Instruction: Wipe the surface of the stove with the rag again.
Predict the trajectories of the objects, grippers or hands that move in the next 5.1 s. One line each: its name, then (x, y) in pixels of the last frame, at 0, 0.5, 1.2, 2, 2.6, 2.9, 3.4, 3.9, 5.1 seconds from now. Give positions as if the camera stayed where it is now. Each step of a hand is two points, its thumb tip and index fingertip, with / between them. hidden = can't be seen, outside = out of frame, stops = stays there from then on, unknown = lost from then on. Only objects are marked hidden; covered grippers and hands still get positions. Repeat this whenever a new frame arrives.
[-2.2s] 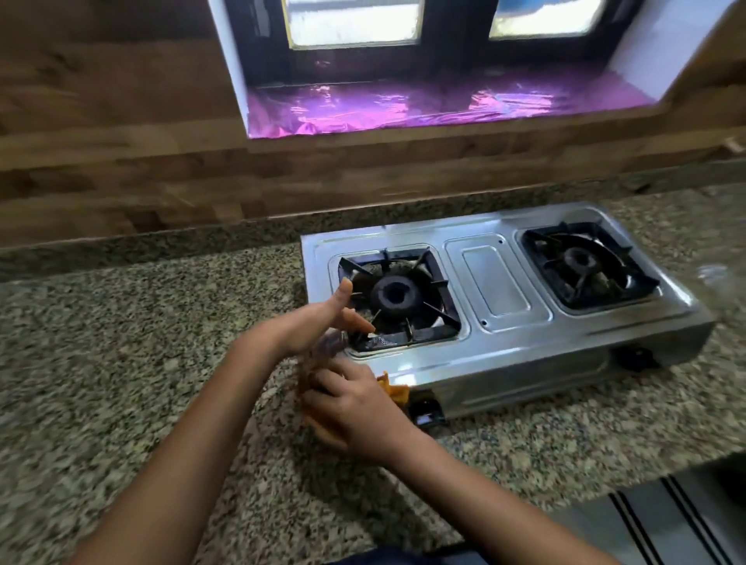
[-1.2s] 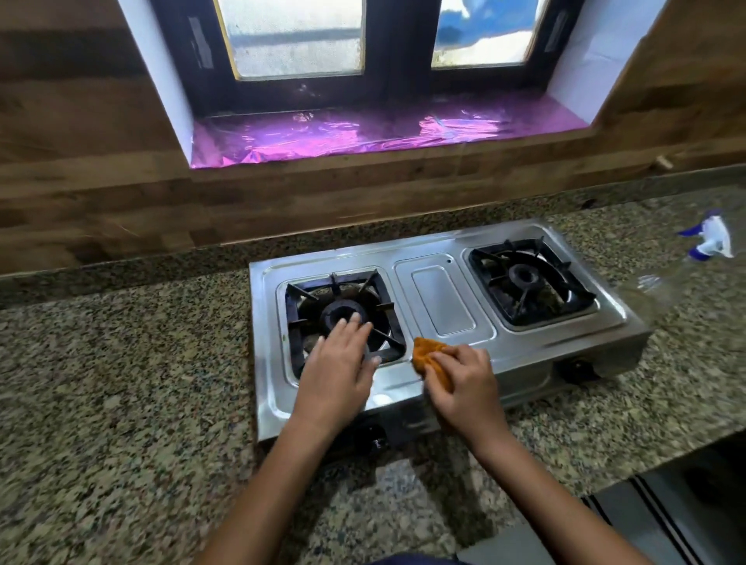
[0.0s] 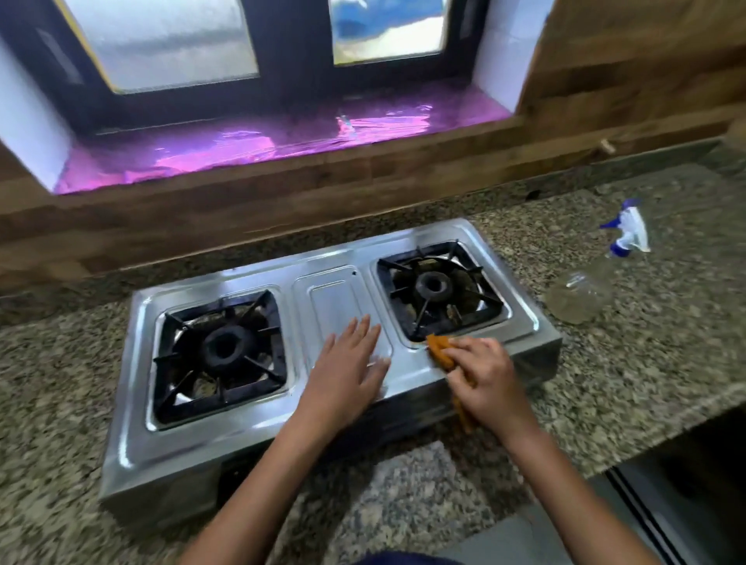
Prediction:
orange rag: (444, 355) (458, 350) (476, 258) (490, 283) (505, 347) (404, 365) (197, 440) (142, 452) (96, 383)
left hand: (389, 353)/(379, 316) (442, 334)/(437, 302) (443, 333)/(438, 300) (448, 342)/(433, 305) (441, 346)/(430, 311) (389, 339)/(378, 307) (138, 394)/(168, 382) (77, 443)/(87, 415) (90, 484)/(105, 452)
right hand: (454, 367)/(445, 353) (466, 362)/(453, 342) (477, 252)/(470, 239) (492, 277)/(484, 261) (516, 348)/(508, 328) (416, 390)/(398, 362) (224, 479)/(189, 448) (161, 501)/(145, 454) (106, 402)/(107, 392)

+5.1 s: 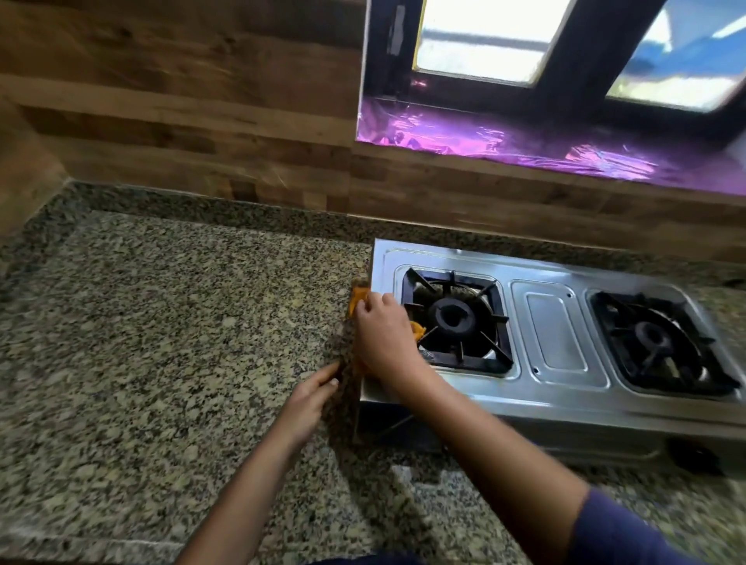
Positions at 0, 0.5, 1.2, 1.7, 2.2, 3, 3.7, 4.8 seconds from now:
orange rag: (364, 305) (517, 386) (601, 402) outside outside outside outside (729, 407)
left hand: (338, 383)/(344, 363) (440, 350)/(440, 310) (603, 390)/(576, 345) (682, 397)/(672, 355) (703, 404)/(664, 365) outside outside (732, 413)/(705, 372)
right hand: (370, 324)/(366, 316) (530, 410)/(522, 383) (617, 420)/(597, 396) outside outside outside outside (745, 395)/(710, 377)

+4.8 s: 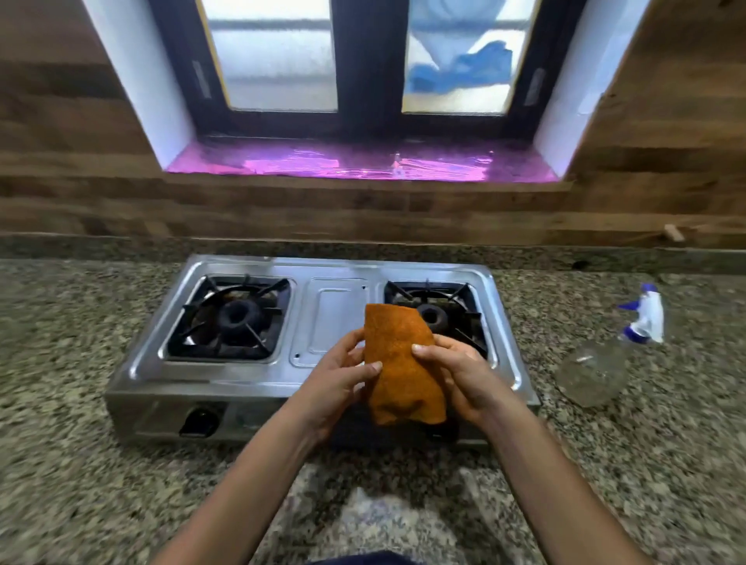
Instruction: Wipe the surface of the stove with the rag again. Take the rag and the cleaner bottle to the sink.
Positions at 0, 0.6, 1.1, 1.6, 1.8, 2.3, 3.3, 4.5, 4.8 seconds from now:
orange rag: (402, 363) (312, 302) (235, 262) (291, 264) (363, 270) (481, 280) (528, 386) (533, 395) (653, 485)
clear spray bottle with white and blue nozzle: (606, 359) (606, 359) (606, 359) (606, 359) (606, 359) (606, 359) (606, 359) (620, 389) outside
left hand: (387, 366)/(385, 334) (268, 339)/(272, 318) (261, 349)/(273, 335) (266, 344)/(276, 324) (281, 331)/(277, 328) (424, 324)/(410, 297) (492, 346)/(481, 306) (534, 404)/(534, 368) (663, 499)/(661, 451)
right hand: (410, 350)/(405, 340) (315, 319)/(319, 297) (243, 272)/(240, 262) (309, 267)/(295, 263) (386, 269)/(369, 267) (486, 288)/(480, 280) (559, 396)/(537, 371) (635, 379)/(639, 381) outside

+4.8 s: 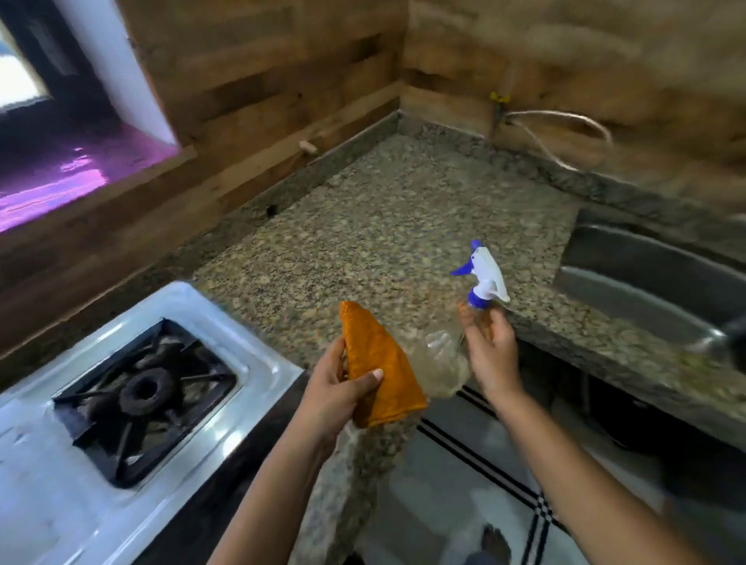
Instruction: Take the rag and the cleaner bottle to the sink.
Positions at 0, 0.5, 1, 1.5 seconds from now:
orange rag: (379, 367) (645, 359) (681, 354) (650, 353)
clear spray bottle with white and blue nozzle: (456, 338) outside outside outside
left hand: (386, 373)/(369, 336) (651, 360)/(631, 328) (683, 355)/(668, 330) (644, 356)/(633, 327)
right hand: (462, 310)/(464, 302) outside outside outside

